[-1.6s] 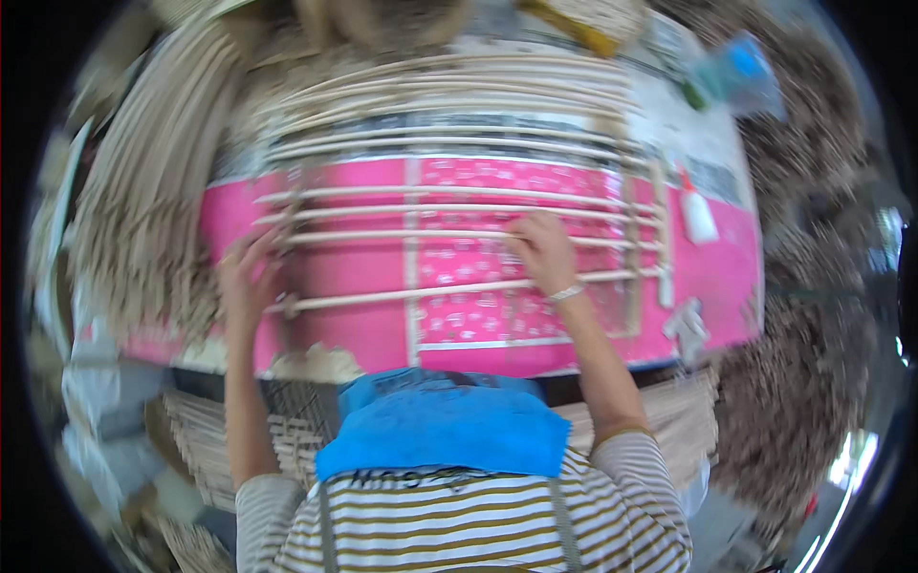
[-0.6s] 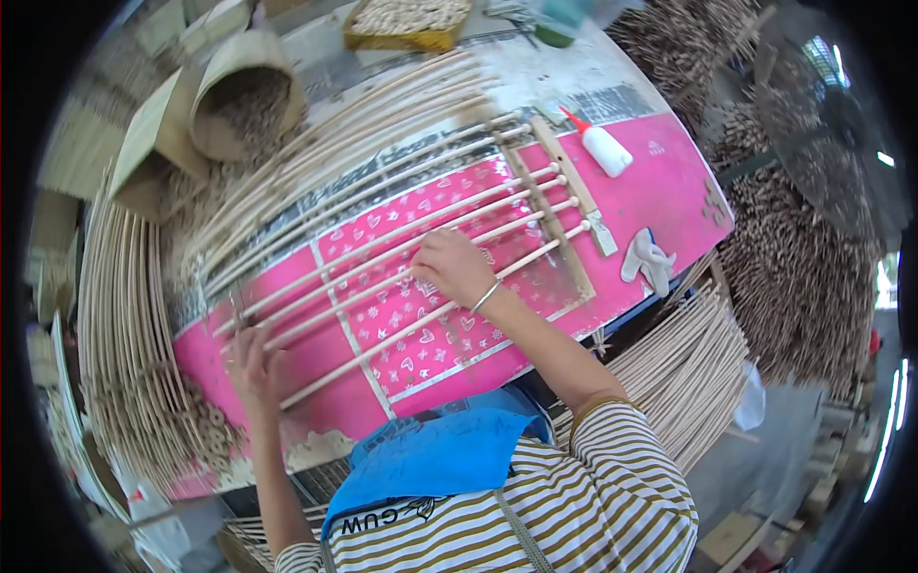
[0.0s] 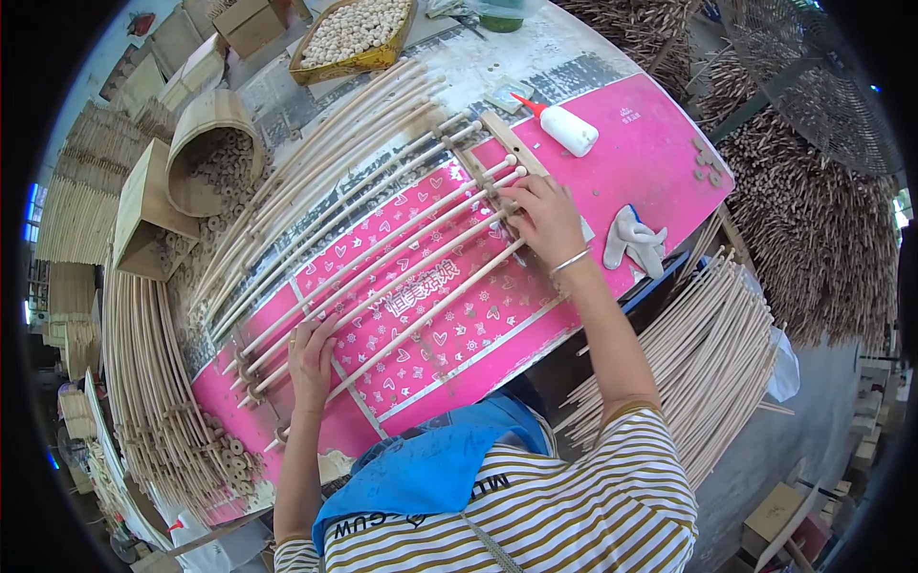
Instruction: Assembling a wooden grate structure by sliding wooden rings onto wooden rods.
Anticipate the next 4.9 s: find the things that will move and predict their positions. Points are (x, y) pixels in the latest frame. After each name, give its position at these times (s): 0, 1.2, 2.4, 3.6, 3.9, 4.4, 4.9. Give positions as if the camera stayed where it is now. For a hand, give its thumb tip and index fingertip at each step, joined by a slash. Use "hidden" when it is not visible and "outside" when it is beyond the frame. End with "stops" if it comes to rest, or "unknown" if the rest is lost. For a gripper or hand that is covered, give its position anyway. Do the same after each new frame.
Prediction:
wooden rod with rings: (404, 335) (404, 335) (413, 327) (401, 307) (402, 302) (390, 309) (382, 310)
left hand: (330, 341)/(331, 317) (334, 339)/(339, 319) (329, 341)/(330, 311) (352, 349)/(354, 324) (351, 342)/(350, 315) (360, 354)/(352, 325) (339, 363)/(326, 338)
right hand: (506, 219)/(498, 198) (516, 221)/(506, 199) (531, 236)/(525, 222) (526, 230)/(519, 214) (556, 212)/(556, 192) (543, 243)/(540, 234) (430, 281)/(419, 269)

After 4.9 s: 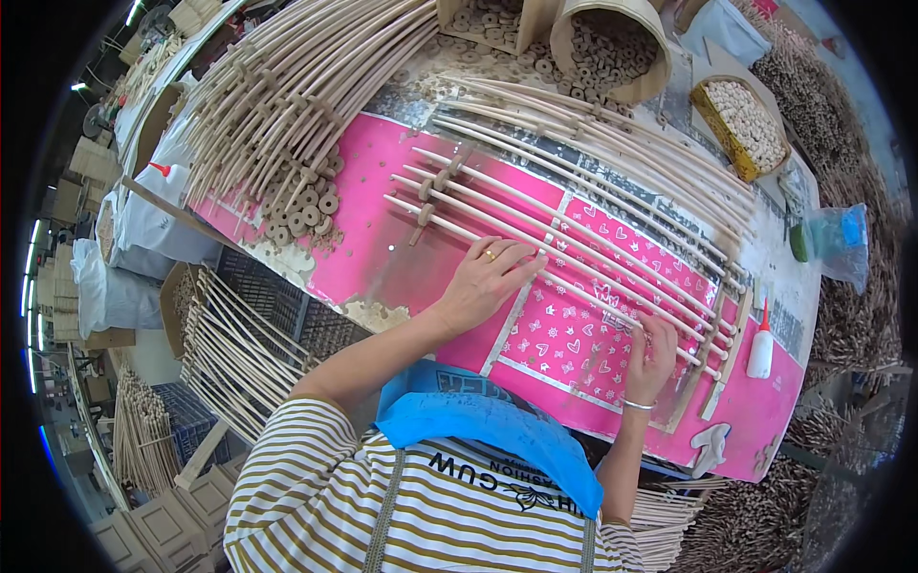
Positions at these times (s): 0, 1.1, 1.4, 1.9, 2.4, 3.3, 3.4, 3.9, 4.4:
left hand: (516, 279)/(541, 259) (413, 198)/(423, 178) (397, 193)/(409, 175) (419, 199)/(430, 181) (416, 201)/(424, 183) (411, 202)/(423, 184) (412, 201)/(422, 183) (419, 203)/(429, 186) (484, 251)/(501, 230)
right hand: (636, 328)/(642, 315) (606, 280)/(610, 269) (588, 280)/(594, 276) (601, 290)/(605, 283) (601, 281)/(604, 273) (601, 284)/(604, 275) (601, 284)/(604, 275) (602, 282)/(604, 274) (618, 295)/(621, 281)

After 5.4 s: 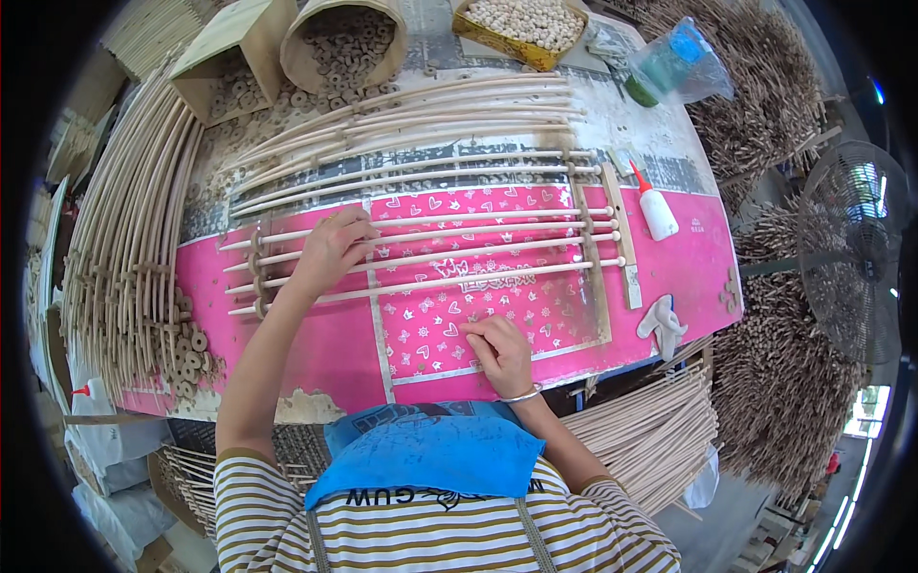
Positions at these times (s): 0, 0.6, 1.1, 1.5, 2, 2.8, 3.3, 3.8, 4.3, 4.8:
wooden rod with rings: (423, 219) (139, 363) (229, 539) (247, 518) (254, 503) hidden hidden hidden hidden hidden
wooden rod with rings: (425, 235) (157, 396) (227, 537) (242, 516) (248, 501) hidden hidden hidden hidden hidden
wooden rod with rings: (427, 256) (427, 256) (427, 256) (427, 256) (427, 256) (385, 249) (246, 357) (248, 556) hidden hidden
wooden rod with rings: (430, 284) (430, 284) (430, 284) (430, 284) (430, 284) (417, 259) (293, 319) (256, 536) hidden hidden
left hand: (371, 248)/(370, 236) (189, 484)/(182, 480) (278, 544)/(266, 548) (271, 519)/(259, 522) (277, 502)/(256, 502) (341, 305)/(343, 279) (259, 392)/(254, 386) (290, 549)/(288, 553) (297, 524)/(296, 530) (233, 506)/(225, 506)
right hand: (470, 336)/(467, 327) (432, 311)/(423, 305) (340, 358)/(332, 358) (360, 352)/(354, 352) (367, 356)/(363, 355) (393, 376)/(384, 370) (407, 353)/(398, 352) (416, 341)/(413, 338) (413, 357)/(409, 355) (462, 249)/(454, 231)

